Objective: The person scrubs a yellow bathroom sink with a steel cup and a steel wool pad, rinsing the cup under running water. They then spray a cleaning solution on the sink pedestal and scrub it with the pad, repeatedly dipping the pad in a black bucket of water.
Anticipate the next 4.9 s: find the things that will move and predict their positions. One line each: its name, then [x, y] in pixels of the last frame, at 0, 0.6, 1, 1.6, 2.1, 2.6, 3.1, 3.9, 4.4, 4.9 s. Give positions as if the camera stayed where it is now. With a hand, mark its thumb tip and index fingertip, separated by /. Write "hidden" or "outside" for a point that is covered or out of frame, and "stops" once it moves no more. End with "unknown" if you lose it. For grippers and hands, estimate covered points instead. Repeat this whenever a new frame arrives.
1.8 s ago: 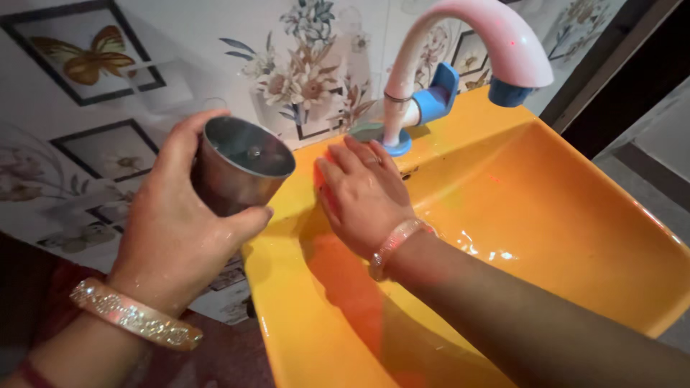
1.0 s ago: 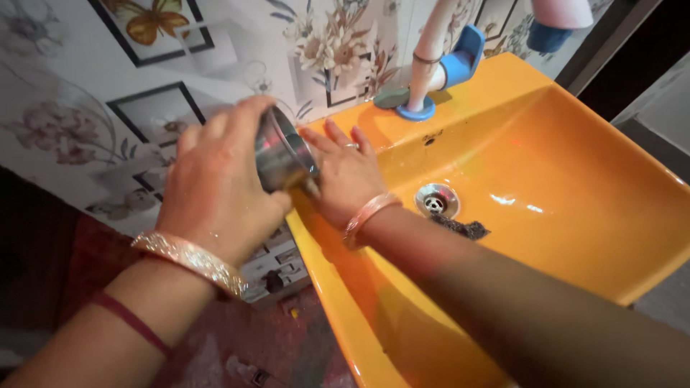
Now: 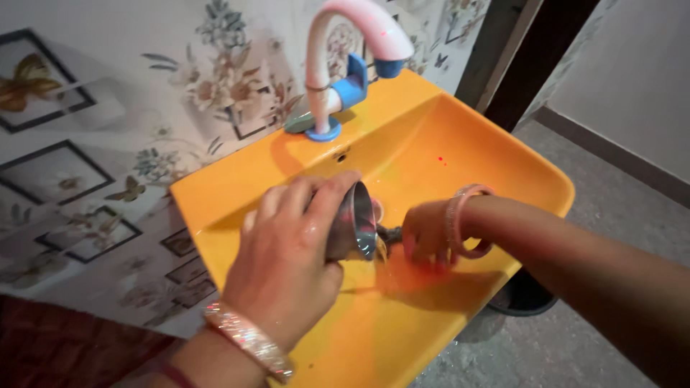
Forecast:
steel cup: [350, 223] [469, 119] [475, 117] [471, 109] [460, 125] [459, 137] [382, 166] [229, 124] [251, 137] [251, 137]
dark steel wool pad: [392, 235] [392, 235] [392, 235] [392, 235] [392, 235] [392, 235] [392, 235] [379, 232] [326, 336] [481, 208]
left hand: [324, 261]/[350, 176] [434, 107]/[426, 87] [423, 128]/[436, 88] [408, 101]/[385, 78] [378, 112]/[375, 81] [436, 191]/[437, 192] [405, 180]/[388, 188] [263, 139]/[225, 132] [312, 285]/[318, 276] [321, 280]/[318, 282]
right hand: [418, 262]/[419, 267] [459, 160]/[486, 108] [481, 150]/[509, 98] [466, 145]/[501, 90] [474, 155]/[487, 104] [487, 153]/[480, 109] [423, 211]/[406, 163] [385, 285]/[383, 232] outside/[333, 362] [516, 250]/[490, 243]

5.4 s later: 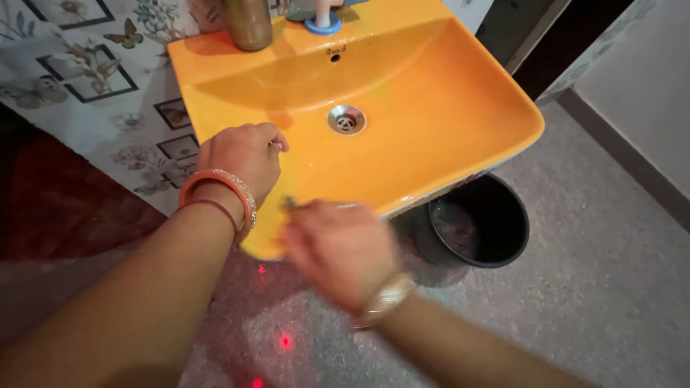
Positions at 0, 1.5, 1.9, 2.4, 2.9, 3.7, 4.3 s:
dark steel wool pad: [291, 207] [413, 154] [306, 138] [454, 141] [481, 115] [477, 85] [508, 117]
left hand: [275, 147]/[281, 150] [281, 156]/[282, 158] [281, 151]/[280, 153] [270, 159]/[265, 159] [364, 173]/[356, 176] [441, 137]/[424, 152] [431, 141]/[418, 154]
right hand: [289, 234]/[296, 227] [420, 208]/[415, 199] [293, 207]/[290, 170] [466, 153]/[446, 156] [498, 131]/[468, 136] [479, 99]/[458, 103] [499, 146]/[488, 138]

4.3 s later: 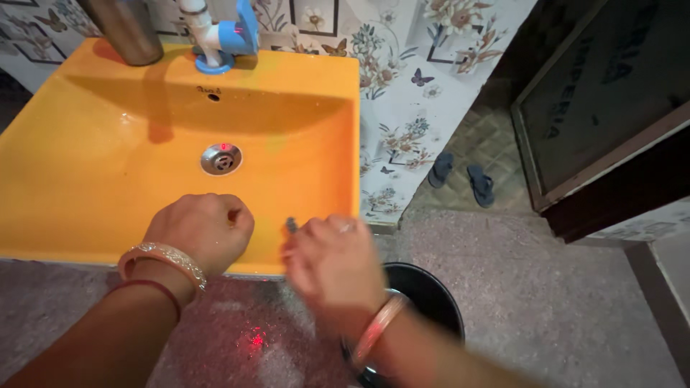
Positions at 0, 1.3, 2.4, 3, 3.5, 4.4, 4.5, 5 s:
dark steel wool pad: [292, 228] [358, 186] [51, 197] [217, 224] hidden hidden hidden [47, 209]
left hand: [241, 215]/[240, 223] [244, 216]/[239, 222] [39, 159]/[72, 163] [60, 187]/[67, 193] outside [251, 233]/[239, 238] [211, 243]/[202, 244] [55, 211]/[43, 208]
right hand: [294, 259]/[290, 242] [332, 197]/[359, 197] [28, 249]/[19, 207] [219, 253]/[205, 237] outside [281, 157]/[278, 193] [274, 164]/[277, 202] [267, 173]/[277, 201]

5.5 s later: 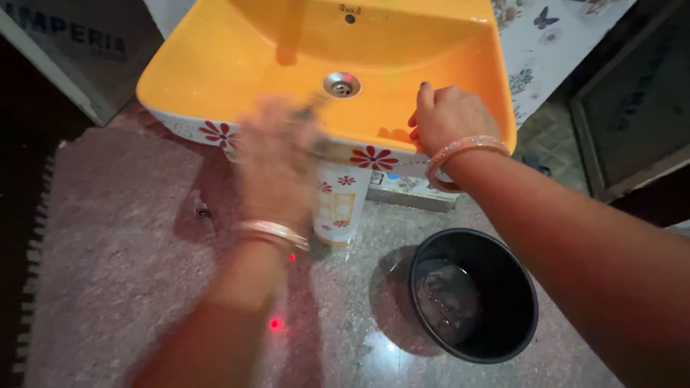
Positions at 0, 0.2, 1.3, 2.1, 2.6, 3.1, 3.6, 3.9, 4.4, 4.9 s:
dark steel wool pad: [305, 113] [200, 109] [152, 87] [208, 84] hidden hidden hidden hidden hidden [257, 91]
left hand: [307, 143]/[312, 122] [220, 128]/[201, 102] [166, 97]/[171, 82] [191, 100]/[219, 102] [230, 32]/[253, 40] [198, 26]/[215, 38] [147, 91]/[149, 93] [176, 43]/[185, 51] [240, 75]/[252, 80] outside
right hand: [424, 85]/[415, 130] [424, 84]/[414, 127] [261, 107]/[276, 113] [235, 117]/[263, 118] [245, 113]/[279, 114] [249, 122]/[282, 120] [247, 118]/[279, 115] [246, 120]/[276, 118] [254, 123]/[282, 121] [244, 127]/[284, 108]

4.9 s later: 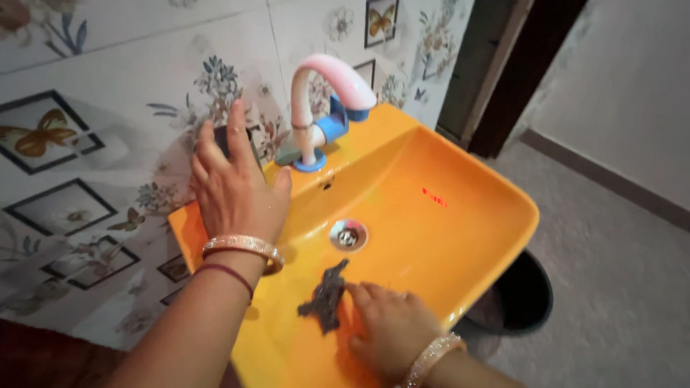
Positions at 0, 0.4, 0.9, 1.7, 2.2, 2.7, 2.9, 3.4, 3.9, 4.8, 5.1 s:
steel cup: [235, 151] [263, 163] [384, 219] [390, 223] [384, 228] [380, 231] [381, 231] [382, 230] [402, 207] [213, 201] [221, 189]
blue tap handle: [334, 121] [334, 121] [356, 118] [350, 123] [359, 125] [357, 126] [357, 127] [350, 119] [343, 115] stops
left hand: [284, 169]/[237, 104] [301, 177]/[296, 168] [402, 244]/[410, 224] [419, 241]/[389, 205] [422, 244]/[374, 214] [415, 249]/[368, 217] [415, 248]/[368, 214] [416, 245]/[372, 212] [414, 234]/[386, 180] [197, 246]/[183, 186] [215, 235]/[192, 173]
right hand: [351, 335]/[350, 283] [376, 136]/[372, 104] [362, 132]/[352, 104] [362, 140]/[361, 137] [366, 141]/[357, 124] [365, 142]/[357, 128] [365, 142]/[356, 127] [357, 124]/[342, 102] [395, 176]/[393, 192] [250, 240]/[229, 213] [240, 219]/[240, 185]

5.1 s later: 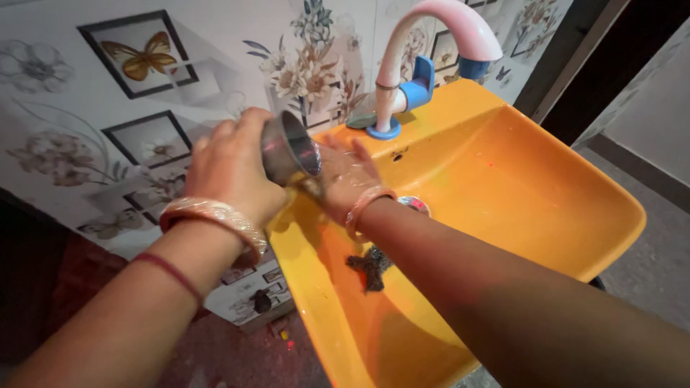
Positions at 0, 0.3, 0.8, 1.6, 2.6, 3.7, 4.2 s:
steel cup: [287, 149] [295, 193] [398, 267] [424, 242] [532, 275] hidden hidden
dark steel wool pad: [370, 267] [370, 274] [430, 294] [475, 273] [532, 241] [506, 261] [386, 327]
left hand: [281, 192]/[268, 124] [292, 238]/[282, 165] [374, 313]/[412, 224] [475, 266]/[396, 233] [547, 285]/[524, 267] [482, 287]/[487, 286] [320, 338]/[324, 334]
right hand: [299, 183]/[303, 148] [361, 254]/[350, 246] [447, 331]/[418, 309] [477, 290]/[458, 281] [538, 243]/[525, 238] [498, 256]/[507, 254] [378, 321]/[382, 319]

